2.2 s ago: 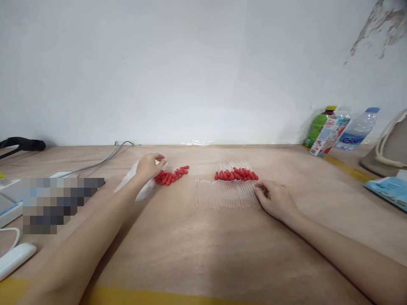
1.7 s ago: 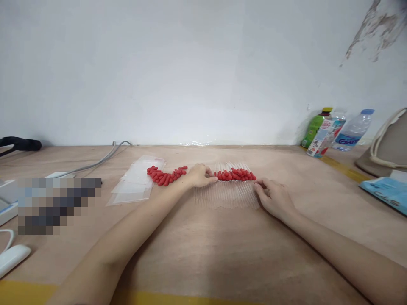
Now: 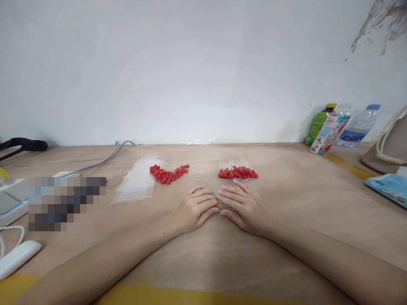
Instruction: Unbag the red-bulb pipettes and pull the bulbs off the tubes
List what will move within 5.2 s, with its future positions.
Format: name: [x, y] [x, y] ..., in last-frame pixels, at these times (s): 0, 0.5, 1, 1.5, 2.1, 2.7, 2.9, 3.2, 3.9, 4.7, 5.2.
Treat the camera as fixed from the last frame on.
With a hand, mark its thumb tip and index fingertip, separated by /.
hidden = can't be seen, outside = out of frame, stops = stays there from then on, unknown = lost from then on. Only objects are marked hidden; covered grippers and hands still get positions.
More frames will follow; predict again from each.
red rubber bulb: [213, 205] [215, 211] [215, 214] [200, 194] [157, 161] [155, 164] hidden hidden hidden hidden hidden
clear pipette tube: [221, 208] [221, 211] [222, 213] [245, 194] [257, 188] [255, 189] hidden hidden hidden hidden hidden
red rubber bulb: hidden hidden hidden hidden [221, 174] [221, 174] [221, 174] [221, 174] [213, 170] [213, 202] [215, 206]
clear pipette tube: hidden hidden hidden hidden hidden hidden hidden hidden [221, 163] [226, 199] [221, 207]
left hand: [217, 209]/[219, 204] [216, 214]/[221, 211] [215, 214]/[218, 215] [198, 197]/[203, 197] [161, 163]/[158, 159] [165, 161]/[162, 163] [186, 166]/[183, 167] [222, 176]/[217, 172] [220, 168]/[217, 176] [208, 206]/[209, 204] [216, 209]/[218, 205]
right hand: [224, 210]/[217, 201] [226, 214]/[218, 211] [233, 216]/[220, 209] [250, 199]/[240, 191] [260, 189]/[257, 185] [256, 188]/[255, 186] [255, 187]/[255, 186] [256, 185]/[256, 185] [259, 180]/[257, 180] [228, 202]/[222, 196] [223, 210]/[217, 205]

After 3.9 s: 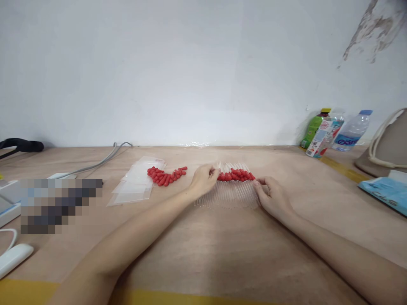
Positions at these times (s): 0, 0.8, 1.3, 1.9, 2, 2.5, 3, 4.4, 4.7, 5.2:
red rubber bulb: [211, 173] [211, 204] [213, 209] [194, 201] [191, 196] [169, 162] hidden hidden hidden hidden
clear pipette tube: [219, 166] [224, 202] [219, 210] [235, 201] [240, 197] [238, 190] [236, 195] hidden hidden hidden
red rubber bulb: hidden hidden [206, 174] [206, 174] [206, 174] [206, 174] [206, 174] [209, 205] [210, 208] [212, 212]
clear pipette tube: hidden hidden [213, 166] [213, 166] [213, 166] [213, 166] [213, 166] [223, 206] [219, 210] [219, 212]
left hand: [218, 170]/[215, 179] [205, 208]/[206, 206] [213, 212]/[216, 208] [197, 203]/[200, 203] [193, 197]/[194, 197] [170, 166]/[169, 160] [190, 167]/[185, 169] [214, 210]/[213, 200] [216, 211]/[217, 207] [215, 213]/[215, 213]
right hand: [257, 183]/[255, 183] [226, 205]/[219, 198] [221, 213]/[214, 207] [238, 206]/[228, 201] [242, 201]/[234, 195] [243, 192]/[240, 192] [238, 193]/[236, 193] [227, 208]/[223, 203] [223, 214]/[218, 205] [227, 216]/[217, 211]

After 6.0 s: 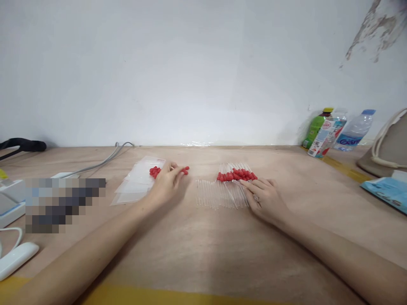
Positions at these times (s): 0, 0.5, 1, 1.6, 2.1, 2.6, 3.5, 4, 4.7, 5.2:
red rubber bulb: hidden hidden [219, 178] [219, 174] [203, 194] [209, 205] [214, 213] [212, 215] [171, 162] [172, 166]
clear pipette tube: hidden hidden hidden hidden [220, 189] [223, 206] [220, 213] [221, 215] [249, 193] [243, 195]
left hand: [182, 174]/[186, 172] [173, 170]/[168, 169] [207, 178]/[203, 176] [223, 176]/[219, 176] [198, 197]/[199, 194] [213, 213]/[215, 198] [216, 214]/[218, 214] [211, 215]/[214, 214] [173, 165]/[171, 159] [183, 166]/[178, 168]
right hand: [248, 189]/[241, 183] [240, 192]/[235, 191] [238, 219]/[231, 196] [235, 205]/[232, 193] [235, 200]/[234, 178] [227, 209]/[219, 202] [227, 217]/[217, 214] [236, 217]/[223, 211] [251, 189]/[248, 189] [240, 194]/[243, 193]

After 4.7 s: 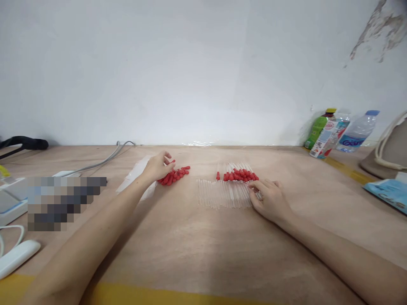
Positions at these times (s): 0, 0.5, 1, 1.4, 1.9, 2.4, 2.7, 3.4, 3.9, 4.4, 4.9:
red rubber bulb: [218, 176] [218, 176] [219, 176] [216, 184] [211, 199] [215, 209] [216, 210] [218, 213] [205, 206] [191, 180] [182, 163]
clear pipette tube: [219, 167] [219, 167] [219, 166] [217, 159] [229, 203] [225, 209] [224, 211] [223, 214] [240, 203] [254, 192] [250, 195]
left hand: [174, 164]/[172, 159] [184, 165]/[179, 167] [217, 174]/[210, 176] [216, 168]/[212, 172] [206, 201]/[206, 200] [220, 213]/[218, 205] [220, 212]/[220, 209] [218, 215]/[218, 215] [207, 208]/[206, 209] [177, 170]/[182, 166] [184, 164]/[184, 165]
right hand: [253, 189]/[250, 189] [242, 194]/[244, 193] [244, 193]/[247, 192] [247, 191]/[247, 192] [234, 208]/[229, 188] [228, 212]/[221, 205] [227, 214]/[219, 206] [232, 218]/[222, 211] [247, 207]/[237, 199] [256, 188]/[253, 189] [247, 194]/[246, 192]

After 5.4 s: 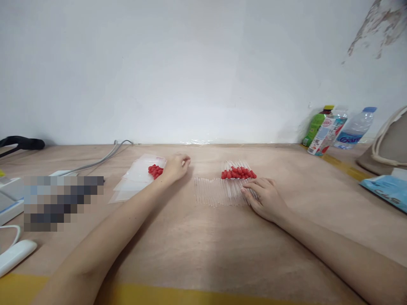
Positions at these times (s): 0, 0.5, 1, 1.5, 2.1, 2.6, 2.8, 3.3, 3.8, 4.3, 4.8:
red rubber bulb: [223, 175] [224, 174] [210, 171] [208, 205] [212, 208] [210, 212] [199, 205] [173, 164] [184, 161] [184, 165] [184, 165]
clear pipette tube: hidden hidden [222, 167] [224, 205] [219, 209] [219, 212] [238, 199] [244, 191] [240, 192] hidden hidden
left hand: [190, 161]/[192, 162] [235, 180]/[226, 174] [215, 170]/[212, 173] [206, 207]/[206, 205] [214, 210]/[216, 207] [212, 213]/[215, 211] [203, 206]/[206, 204] [178, 168]/[180, 161] [189, 163]/[185, 163] [219, 171]/[213, 170] [219, 170]/[216, 174]
right hand: [245, 190]/[243, 189] [246, 189]/[244, 188] [247, 189]/[245, 185] [232, 208]/[226, 201] [224, 212]/[218, 207] [231, 215]/[220, 210] [242, 201]/[233, 195] [246, 186]/[243, 186] [236, 193]/[236, 188] [235, 196]/[237, 189] [241, 190]/[240, 184]

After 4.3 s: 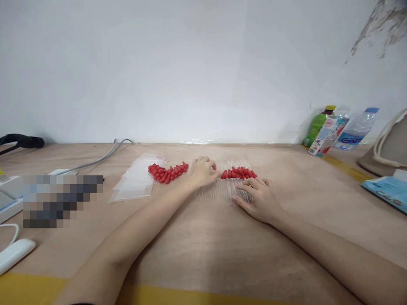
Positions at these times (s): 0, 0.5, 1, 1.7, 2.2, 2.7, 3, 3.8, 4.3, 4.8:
red rubber bulb: [223, 176] [221, 169] [207, 202] [212, 208] [213, 212] [211, 215] [198, 201] [159, 163] [153, 162] hidden
clear pipette tube: hidden [227, 162] [224, 201] [219, 208] [220, 212] [220, 215] [247, 187] [245, 191] [244, 191] hidden
left hand: [219, 171]/[214, 170] [220, 169]/[216, 174] [201, 204]/[202, 201] [216, 210]/[218, 208] [213, 214]/[216, 214] [212, 217]/[214, 216] [197, 203]/[201, 201] [169, 165]/[164, 161] [165, 159]/[163, 163] [222, 176]/[214, 175]
right hand: [236, 196]/[237, 189] [241, 191]/[241, 184] [229, 208]/[222, 194] [223, 211]/[217, 206] [226, 216]/[219, 212] [232, 219]/[222, 214] [251, 191]/[245, 185] [241, 193]/[241, 185] [241, 194]/[239, 184] [247, 188]/[243, 184]

